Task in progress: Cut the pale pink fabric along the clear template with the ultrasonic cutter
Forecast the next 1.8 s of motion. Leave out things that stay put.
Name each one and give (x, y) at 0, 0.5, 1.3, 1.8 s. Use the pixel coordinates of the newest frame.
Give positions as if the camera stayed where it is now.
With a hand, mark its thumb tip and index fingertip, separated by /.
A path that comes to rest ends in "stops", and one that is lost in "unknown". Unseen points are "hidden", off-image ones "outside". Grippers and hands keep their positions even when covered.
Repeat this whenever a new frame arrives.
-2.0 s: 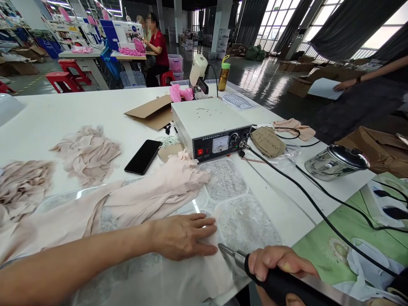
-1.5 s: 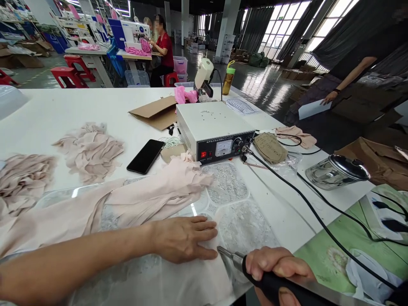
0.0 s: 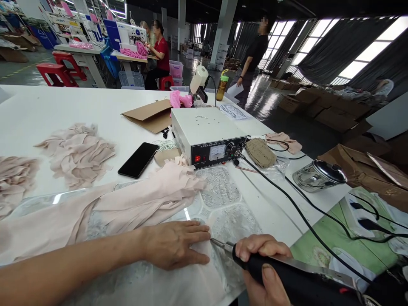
black handheld ultrasonic cutter: (293, 275) (289, 266) (294, 259) (296, 265)
right hand: (268, 259)/(264, 258) (265, 249)/(262, 246) (262, 238)/(261, 234) (269, 246)/(266, 239)

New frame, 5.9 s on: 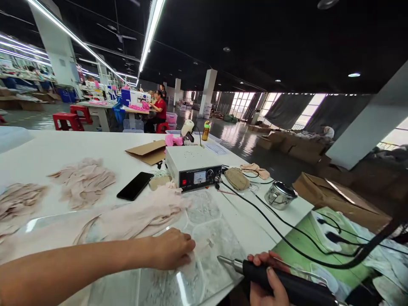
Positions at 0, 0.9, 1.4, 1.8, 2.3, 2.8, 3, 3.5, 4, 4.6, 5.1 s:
black handheld ultrasonic cutter: (290, 285) (257, 271) (273, 284) (262, 299) (272, 298) (284, 289) (284, 294) (277, 286) (273, 281) (263, 270) hidden
pale pink fabric strip: (177, 247) (166, 232) (170, 262) (169, 269) (172, 272) (177, 273) (179, 274) (179, 278) (178, 278) (177, 274) (179, 270)
left hand: (185, 259)/(184, 257) (192, 229)/(192, 233) (185, 270)/(179, 274) (182, 283)/(192, 266) (185, 277)/(192, 268) unknown
right hand: (272, 266)/(271, 258) (238, 254)/(243, 245) (261, 270)/(269, 263) (265, 298)/(268, 281) (274, 293)/(276, 279) (278, 275)/(285, 268) (283, 283)/(289, 273) (281, 283)/(281, 268) (278, 277)/(278, 264) (265, 264)/(269, 254) unknown

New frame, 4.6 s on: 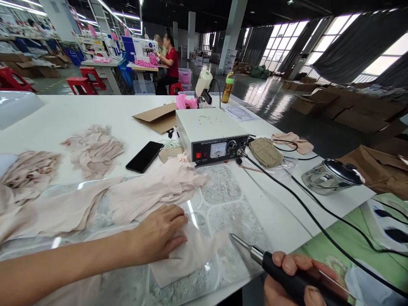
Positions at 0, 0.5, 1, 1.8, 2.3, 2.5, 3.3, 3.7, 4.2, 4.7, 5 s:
black handheld ultrasonic cutter: (303, 286) hidden hidden (330, 305) (334, 296) (336, 296) (335, 301) (327, 297) (322, 293) (320, 283) (313, 280)
pale pink fabric strip: (186, 257) (187, 258) (159, 268) (161, 270) (163, 269) (164, 270) (165, 271) (163, 270) (161, 270) stops
left hand: (184, 236)/(188, 228) (165, 249)/(168, 253) (178, 226)/(182, 226) (214, 248)/(225, 247) (214, 249)/(222, 243) (212, 252)/(225, 245) (214, 254)/(222, 243) stops

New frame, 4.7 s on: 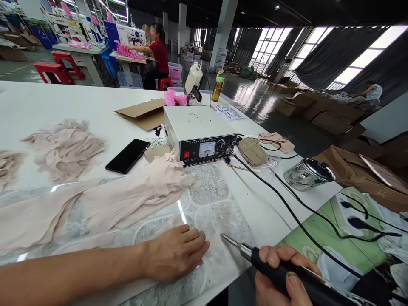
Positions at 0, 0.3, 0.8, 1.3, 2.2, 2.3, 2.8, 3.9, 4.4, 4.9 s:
black handheld ultrasonic cutter: (300, 281) (294, 278) (291, 279) (285, 279) (292, 287) (291, 287) (301, 288) (341, 304) (335, 292) (339, 287)
pale pink fabric strip: (143, 285) (143, 285) (141, 286) (141, 286) (141, 286) (141, 286) (140, 286) (156, 267) (158, 262) (165, 258)
left hand: (201, 259)/(209, 247) (202, 260)/(209, 246) (202, 261)/(209, 246) (203, 261)/(209, 246) (202, 260)/(210, 246) (202, 259)/(209, 245) (203, 259)/(209, 244) (193, 251)/(205, 250) (192, 253)/(206, 249) (191, 256)/(205, 245)
right hand: (293, 271)/(295, 266) (285, 267)/(288, 262) (279, 264)/(282, 262) (270, 262)/(272, 264) (282, 272)/(281, 276) (281, 271)/(281, 275) (287, 273)/(289, 270) (285, 256)/(287, 253) (285, 253)/(288, 249) (286, 248)/(289, 245)

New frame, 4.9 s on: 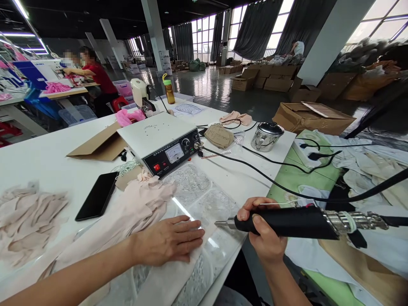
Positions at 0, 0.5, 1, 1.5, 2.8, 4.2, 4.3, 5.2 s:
black handheld ultrasonic cutter: (293, 222) (289, 219) (288, 217) (286, 217) (276, 228) (267, 239) (266, 238) (244, 247)
pale pink fabric strip: (168, 278) (167, 275) (167, 274) (168, 275) (160, 290) (159, 296) (160, 298) (153, 304)
left hand: (192, 261)/(202, 243) (198, 256)/(201, 244) (193, 260)/(207, 242) (194, 259)/(208, 243) (196, 260)/(208, 249) (194, 264)/(207, 252) (193, 265)/(206, 253) (195, 266)/(200, 257)
right hand: (254, 212)/(257, 207) (253, 211)/(255, 205) (254, 209)/(255, 203) (254, 211)/(255, 204) (254, 221)/(254, 211) (242, 234)/(243, 229) (240, 233)/(243, 231) (230, 242)/(235, 242)

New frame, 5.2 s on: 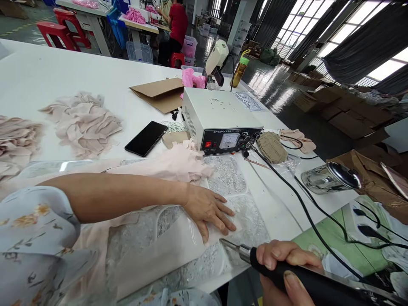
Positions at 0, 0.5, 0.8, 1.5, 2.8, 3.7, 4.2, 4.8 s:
black handheld ultrasonic cutter: (312, 283) (302, 283) (300, 281) (300, 287) outside outside outside outside
pale pink fabric strip: (170, 252) (168, 252) (168, 253) (167, 252) (178, 256) (211, 260) (202, 265) (199, 263)
left hand: (216, 248)/(221, 244) (205, 242)/(218, 243) (206, 241)/(218, 242) (206, 241)/(219, 247) (201, 268)/(219, 245) (189, 278)/(206, 261) (181, 264)/(204, 262) (178, 260)/(199, 261)
right hand: (291, 265)/(293, 268) (287, 272)/(288, 270) (284, 270)/(285, 268) (284, 276)/(284, 273) (314, 273)/(317, 265) (321, 298)/(320, 286) (304, 292)/(303, 284) (301, 305)/(298, 295)

